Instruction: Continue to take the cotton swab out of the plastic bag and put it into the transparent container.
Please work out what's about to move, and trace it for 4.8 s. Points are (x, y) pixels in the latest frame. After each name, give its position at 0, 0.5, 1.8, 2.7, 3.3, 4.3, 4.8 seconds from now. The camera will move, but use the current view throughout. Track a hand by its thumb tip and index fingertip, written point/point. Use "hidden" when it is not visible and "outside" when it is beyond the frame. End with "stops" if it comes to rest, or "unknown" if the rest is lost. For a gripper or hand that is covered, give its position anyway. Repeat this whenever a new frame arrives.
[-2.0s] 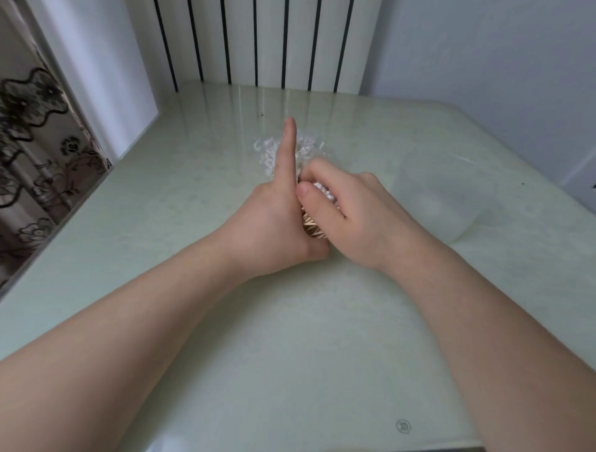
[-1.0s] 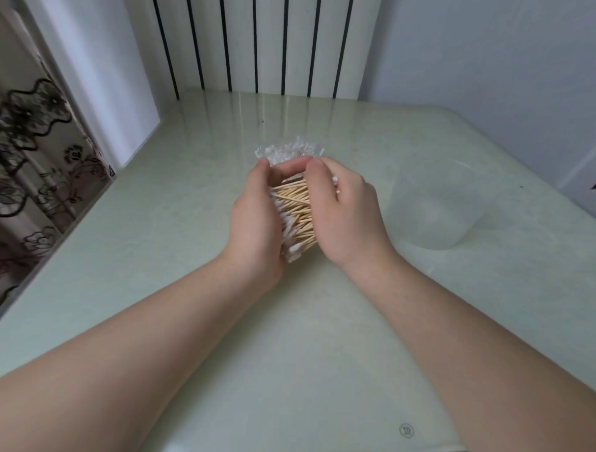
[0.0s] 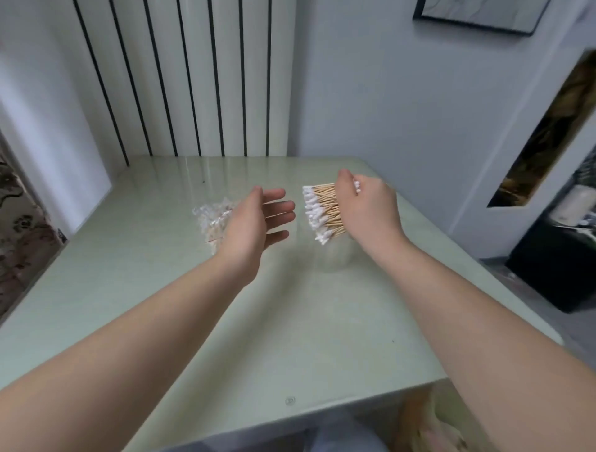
large bundle of cotton swabs: (326, 212) (359, 209) (345, 239) (328, 243) (317, 242) stops
transparent plastic container: (333, 247) (333, 247) (334, 238) (315, 250) (311, 257) (272, 253) (272, 253)
left hand: (255, 190)/(284, 195) (342, 255)/(298, 195) (344, 268)/(308, 200) (333, 277)/(286, 209) (271, 255)/(273, 223) (198, 248)/(215, 223) (203, 234)/(207, 223)
right hand: (347, 168)/(357, 204) (384, 180)/(373, 204) (344, 210)/(351, 191) (318, 247)/(316, 220) (300, 236)/(299, 217) (232, 251)/(233, 229) (219, 255)/(215, 230)

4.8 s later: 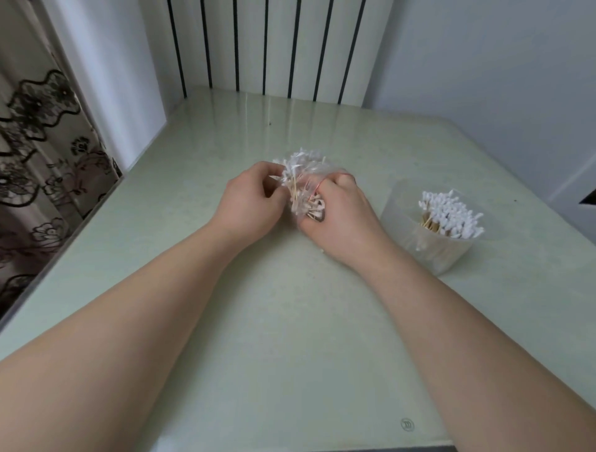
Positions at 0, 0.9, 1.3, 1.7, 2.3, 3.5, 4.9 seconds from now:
clear plastic bag of cotton swabs: (304, 182) (311, 182) (308, 184) (307, 189) (309, 189) (318, 192) (313, 190)
small bunch of cotton swabs: hidden (321, 197) (317, 182) (328, 192) (338, 191) (362, 166) (282, 170)
left hand: (281, 184)/(287, 172) (294, 180)/(306, 163) (293, 185)/(300, 157) (286, 180)/(301, 178) (286, 182)/(304, 171) (317, 206)/(317, 164) (258, 135)/(282, 154)
right hand: (299, 214)/(297, 181) (314, 198)/(311, 193) (322, 188)/(319, 172) (324, 192)/(317, 188) (339, 196)/(327, 175) (359, 158)/(370, 138) (314, 196)/(315, 186)

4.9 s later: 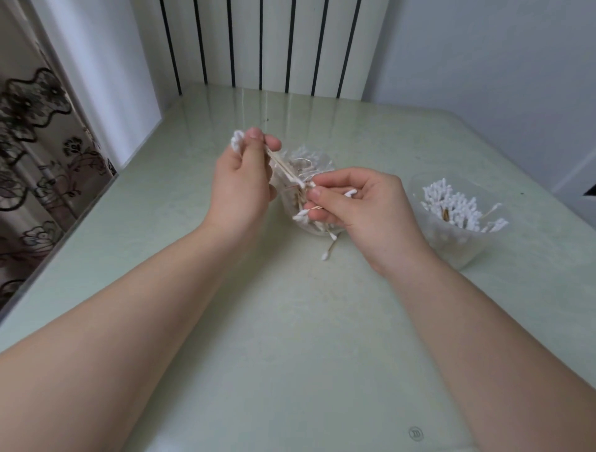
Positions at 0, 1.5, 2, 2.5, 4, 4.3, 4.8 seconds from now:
small bunch of cotton swabs: (279, 166) (282, 161) (302, 177) (301, 187) (278, 166) stops
single cotton swab: (332, 244) (332, 244) (332, 244) (332, 244) (332, 244) (328, 248) (338, 215)
left hand: (253, 130)/(278, 149) (299, 153)/(303, 174) (318, 176)/(332, 201) (323, 194)/(321, 215) (297, 180)/(298, 174) (298, 184)/(304, 179) (294, 182)/(308, 179)
right hand: (313, 193)/(315, 183) (346, 179)/(339, 141) (340, 175)/(342, 151) (331, 193)/(308, 163) (329, 221)/(312, 200) (335, 240)/(312, 243) (332, 220)/(324, 222)

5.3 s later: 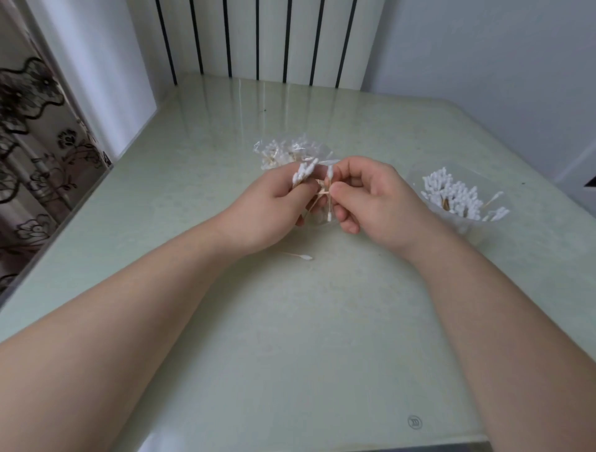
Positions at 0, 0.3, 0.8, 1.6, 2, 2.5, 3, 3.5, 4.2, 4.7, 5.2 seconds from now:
clear plastic bag of cotton swabs: (303, 163) (303, 163) (303, 163) (303, 163) (303, 163) (303, 163) (303, 163) (303, 163) (311, 165) (317, 176) (314, 174)
small bunch of cotton swabs: (304, 173) (299, 170) (274, 144) (260, 142) (259, 144) (253, 139) (271, 142) (264, 143) (276, 153) (267, 149) (268, 151)
single cotton swab: (329, 194) (345, 172) (331, 180) hidden hidden hidden hidden hidden hidden hidden hidden
single cotton swab: (290, 253) (290, 253) (290, 253) (290, 253) (290, 253) (281, 246) (321, 161) hidden hidden hidden hidden
single cotton swab: hidden (322, 198) (326, 270) (323, 272) (303, 234) (312, 199) (321, 163) hidden hidden hidden hidden
left hand: (312, 178)/(336, 184) (307, 170)/(324, 185) (285, 145)/(308, 144) (273, 141)/(290, 152) (272, 152)/(289, 151) (271, 153)/(280, 139) (292, 139)/(305, 152) (274, 141)/(289, 165) (291, 155)/(308, 173) (278, 150)/(299, 164) (282, 144)/(306, 160)
right hand: (334, 189)/(329, 188) (345, 170)/(343, 170) (334, 173)/(330, 153) (325, 261)/(308, 256) (312, 228)/(310, 233) (296, 242)/(297, 251) (329, 177)/(330, 184) (315, 194)/(310, 175) (310, 199)/(309, 189) (331, 175)/(331, 182) (340, 169)/(334, 168)

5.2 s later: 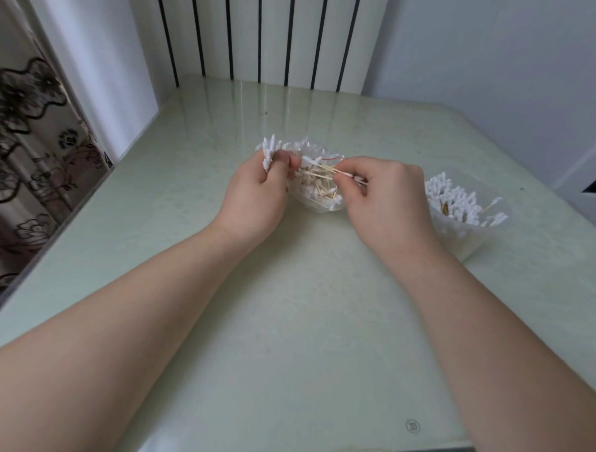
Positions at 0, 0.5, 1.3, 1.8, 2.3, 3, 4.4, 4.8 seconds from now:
clear plastic bag of cotton swabs: (315, 178) (313, 185) (313, 185) (313, 185) (313, 185) (313, 185) (308, 167) (307, 178)
small bunch of cotton swabs: (269, 154) (270, 154) (267, 153) (270, 156) (281, 160) (255, 136) (286, 161) (275, 158)
left hand: (284, 147)/(307, 164) (280, 151)/(300, 161) (295, 145)/(295, 174) (287, 157)/(304, 169) (316, 150)/(320, 178) (279, 129)/(278, 155) (303, 161)/(307, 177) (287, 155)/(297, 168)
right hand: (341, 172)/(335, 172) (334, 177)/(330, 171) (338, 182)/(348, 175) (340, 167)/(356, 159) (321, 172)/(337, 168) (349, 199)/(334, 161) (318, 199)/(322, 199) (331, 198)/(326, 195)

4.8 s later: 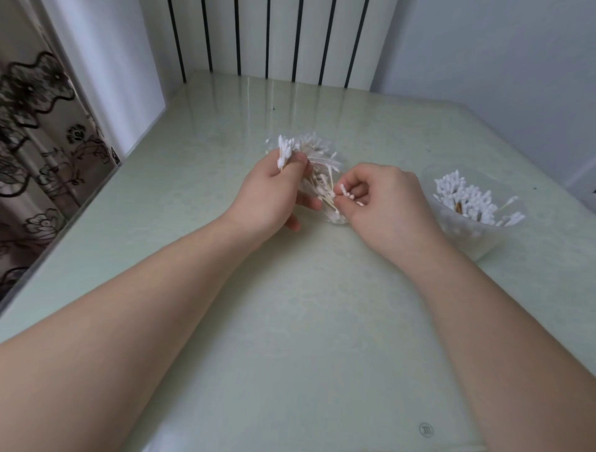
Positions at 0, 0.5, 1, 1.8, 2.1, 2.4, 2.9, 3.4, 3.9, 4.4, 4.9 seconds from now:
small bunch of cotton swabs: (285, 154) (287, 157) (285, 157) (308, 167) (292, 160) (294, 157) (268, 140) (304, 167) (290, 161) (305, 191) (316, 181)
left hand: (297, 152)/(308, 165) (301, 156)/(310, 173) (298, 155)/(307, 172) (319, 168)/(324, 189) (314, 159)/(300, 189) (330, 162)/(318, 185) (285, 141)/(293, 153) (320, 172)/(331, 189) (313, 156)/(322, 179) (333, 178)/(351, 188) (342, 183)/(352, 199)
right hand: (341, 195)/(336, 192) (321, 216)/(317, 192) (347, 174)/(346, 180) (334, 183)/(332, 170) (349, 175)/(344, 163) (326, 194)/(330, 205) (332, 185)/(321, 193) (342, 165)/(336, 157) (354, 164)/(347, 139) (353, 167)/(350, 144) (346, 162)/(353, 155)

